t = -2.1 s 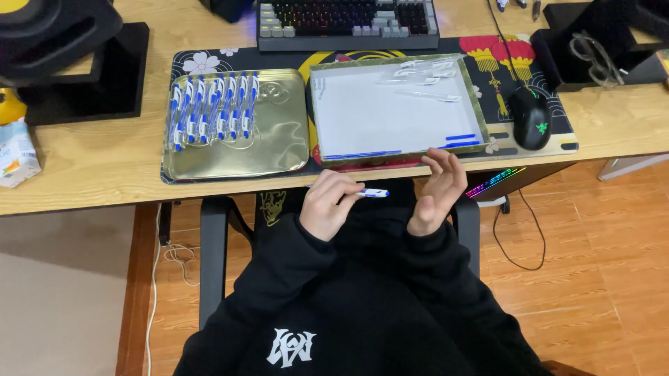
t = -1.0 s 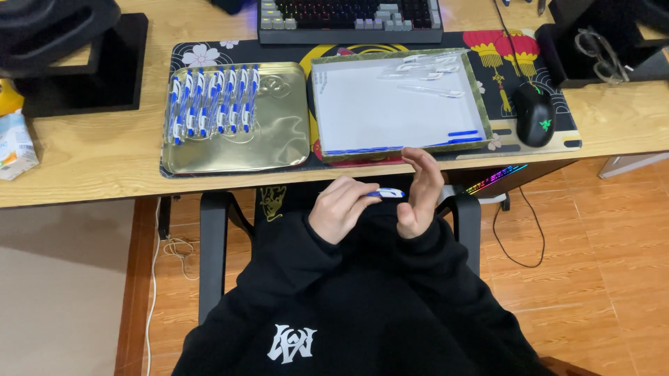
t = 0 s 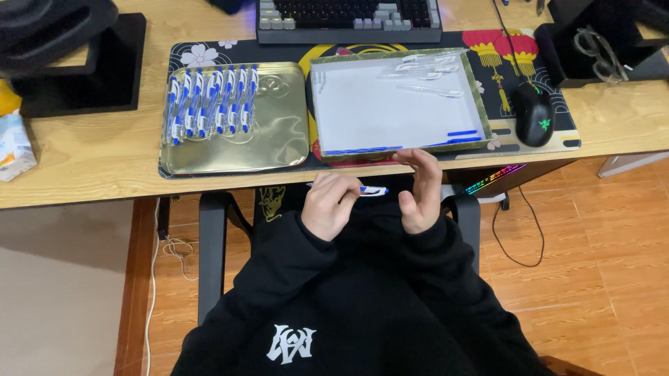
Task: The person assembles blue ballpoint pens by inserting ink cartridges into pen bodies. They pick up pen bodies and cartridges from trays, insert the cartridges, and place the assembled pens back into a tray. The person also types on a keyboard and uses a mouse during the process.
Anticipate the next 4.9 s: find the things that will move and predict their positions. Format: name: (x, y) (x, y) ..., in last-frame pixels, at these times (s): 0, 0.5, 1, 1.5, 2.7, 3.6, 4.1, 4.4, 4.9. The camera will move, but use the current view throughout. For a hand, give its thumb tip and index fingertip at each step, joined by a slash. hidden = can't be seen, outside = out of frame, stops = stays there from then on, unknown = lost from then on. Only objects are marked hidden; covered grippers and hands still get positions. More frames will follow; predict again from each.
blue and white ballpoint pen: (355, 190) (362, 197) (319, 169) (282, 125) (260, 108) (259, 117) stops
left hand: (357, 186)/(358, 194) (368, 200)/(371, 194) (331, 169)/(325, 160) (281, 131)/(275, 128) (272, 122)/(263, 125) (257, 98)/(261, 97) (256, 84)/(256, 84) (269, 46)/(261, 39) (295, 33)/outside
right hand: (402, 194)/(414, 152) (367, 202)/(379, 161) (433, 176)/(447, 147) (423, 174)/(437, 145) (438, 153)/(450, 133) (521, 108)/(534, 92) (539, 93)/(555, 75) (515, 19)/(524, 10) (347, 19)/outside

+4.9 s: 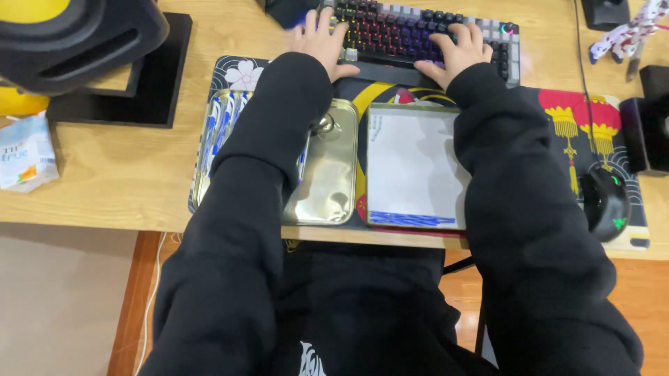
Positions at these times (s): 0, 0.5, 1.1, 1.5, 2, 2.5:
left hand: (357, 70)/(343, 24) (368, 75)/(360, 28) (380, 80)/(375, 33) (371, 66)/(363, 34) (378, 63)/(368, 29) (379, 62)/(369, 28)
right hand: (419, 65)/(434, 37) (413, 63)/(414, 48) (415, 54)/(428, 21) (423, 53)/(437, 26) (443, 55)/(428, 32) (438, 60)/(426, 36)

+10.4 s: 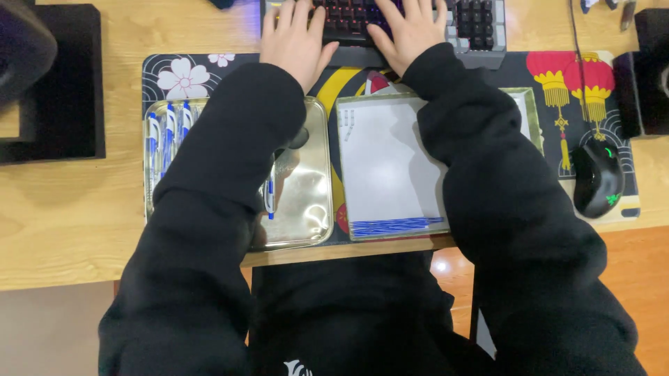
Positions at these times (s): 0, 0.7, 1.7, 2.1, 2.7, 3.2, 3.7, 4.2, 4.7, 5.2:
left hand: (337, 40)/(319, 7) (336, 44)/(323, 0) (346, 48)/(330, 7) (353, 49)/outside (329, 60)/(308, 2) (331, 52)/(319, 0) (345, 45)/outside (361, 42)/outside (346, 47)/outside (340, 46)/(315, 2)

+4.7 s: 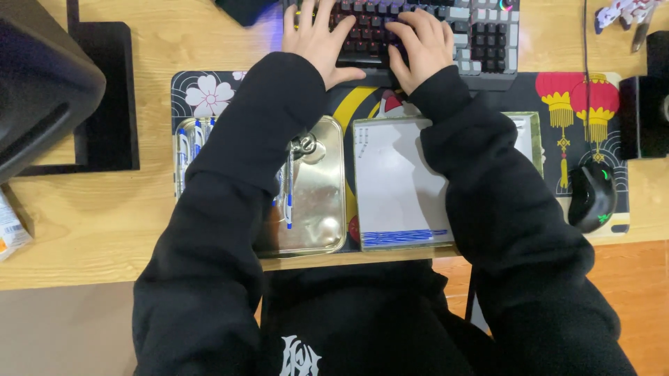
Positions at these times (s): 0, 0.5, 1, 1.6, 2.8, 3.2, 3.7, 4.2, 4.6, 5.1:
left hand: (363, 72)/(351, 15) (358, 70)/(336, 28) (361, 67)/(345, 13) (361, 66)/(348, 26) (393, 64)/(393, 29) (384, 63)/(382, 19) (368, 74)/(370, 33) (403, 180)/(409, 150) (436, 328)/(448, 299) (435, 355)/(447, 337)
right hand: (390, 46)/(390, 25) (414, 33)/(417, 18) (399, 47)/(392, 39) (403, 49)/(410, 26) (418, 50)/(432, 30) (439, 52)/(461, 36) (441, 49)/(460, 35) (440, 49)/(459, 36) (441, 50)/(463, 27) (452, 88)/(459, 79)

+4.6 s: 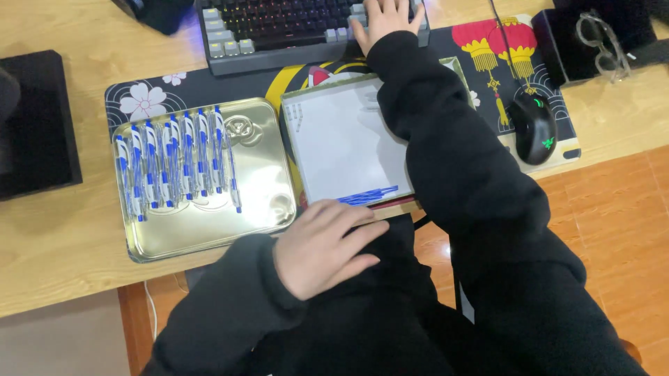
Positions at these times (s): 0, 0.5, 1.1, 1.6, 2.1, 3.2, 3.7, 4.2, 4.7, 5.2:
left hand: (376, 259)/(382, 227) (390, 294)/(401, 276) (404, 311)/(413, 298) (403, 313)/(412, 303) (402, 315)/(410, 303) (406, 319)/(414, 306) (406, 321)/(418, 304) (405, 320)/(417, 302) (403, 317)/(414, 300) (402, 314)/(410, 301)
right hand: (352, 20)/outside (359, 43)/(366, 35) (385, 187)/(391, 179) (387, 193)/(388, 184) (357, 197)/(355, 193) (353, 188)/(355, 183) (417, 111)/(420, 92) (415, 123)/(421, 99) (427, 134)/(437, 125) (442, 172)/(442, 162)

